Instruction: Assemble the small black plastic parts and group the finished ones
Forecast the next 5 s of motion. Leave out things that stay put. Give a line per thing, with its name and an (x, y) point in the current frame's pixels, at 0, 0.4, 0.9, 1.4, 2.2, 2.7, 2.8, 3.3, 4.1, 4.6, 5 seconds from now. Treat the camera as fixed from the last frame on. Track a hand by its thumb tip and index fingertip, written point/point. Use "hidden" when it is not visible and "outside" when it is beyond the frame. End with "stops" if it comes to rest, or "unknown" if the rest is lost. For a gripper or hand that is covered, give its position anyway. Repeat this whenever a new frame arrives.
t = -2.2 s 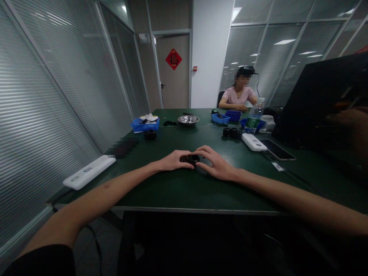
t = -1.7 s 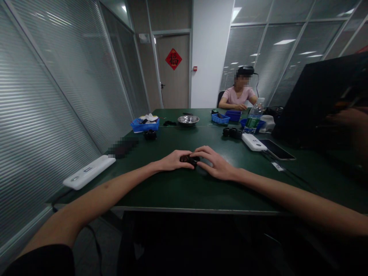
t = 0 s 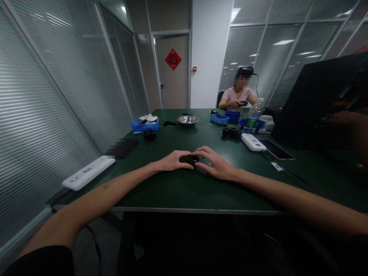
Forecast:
right hand: (198, 165)/(192, 157) (198, 166)/(192, 157) (199, 164)/(192, 157) (199, 165)/(189, 158) (198, 167)/(190, 160) (201, 165)/(192, 163) (202, 164)/(193, 163) (203, 162)/(196, 166) (198, 165)/(194, 158) (200, 164)/(194, 161) (199, 165)/(195, 162)

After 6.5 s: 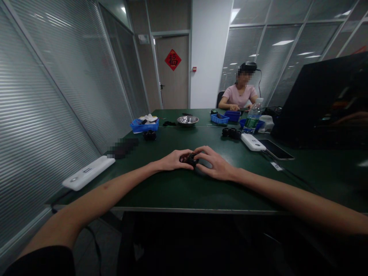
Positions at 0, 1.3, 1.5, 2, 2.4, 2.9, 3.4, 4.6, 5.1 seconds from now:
right hand: (199, 166)/(194, 161) (199, 166)/(194, 162) (206, 163)/(195, 161) (204, 163)/(194, 161) (200, 164)/(194, 162) stops

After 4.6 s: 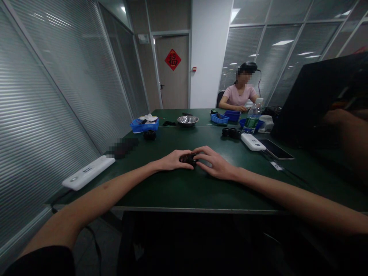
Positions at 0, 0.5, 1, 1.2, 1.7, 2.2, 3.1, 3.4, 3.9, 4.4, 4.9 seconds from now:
right hand: (202, 164)/(193, 162) (201, 164)/(193, 162) (200, 164)/(193, 162) (199, 166)/(193, 162) (201, 164)/(193, 161) (199, 164)/(194, 162) (198, 167)/(194, 162) (200, 166)/(194, 162) (200, 165)/(194, 162) (200, 160)/(197, 157) (204, 156)/(203, 154)

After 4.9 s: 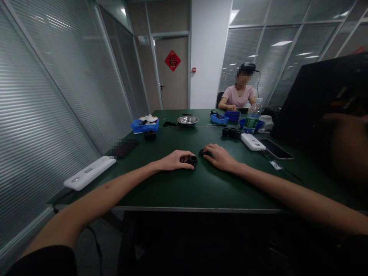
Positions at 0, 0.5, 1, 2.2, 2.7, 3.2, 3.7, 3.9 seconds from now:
black plastic housing base: (189, 160) (189, 160) (189, 160) (189, 162) (189, 161) (194, 157) (188, 150) (183, 145)
black plastic housing cover: (205, 153) (205, 153) (210, 148) (190, 157) (189, 157) (194, 153) (189, 148) (184, 143)
left hand: (194, 169)/(196, 160) (194, 169)/(197, 160) (194, 169)/(197, 160) (194, 168)/(197, 163) (194, 167)/(198, 157) (188, 155)/(191, 145) (190, 159)/(195, 155) (186, 155)/(189, 148)
right hand: (205, 156)/(203, 154) (205, 156)/(203, 154) (210, 140)/(206, 149) (200, 161)/(191, 154) (199, 163)/(190, 155) (202, 162)/(194, 147) (205, 159)/(198, 146) (204, 159)/(198, 148)

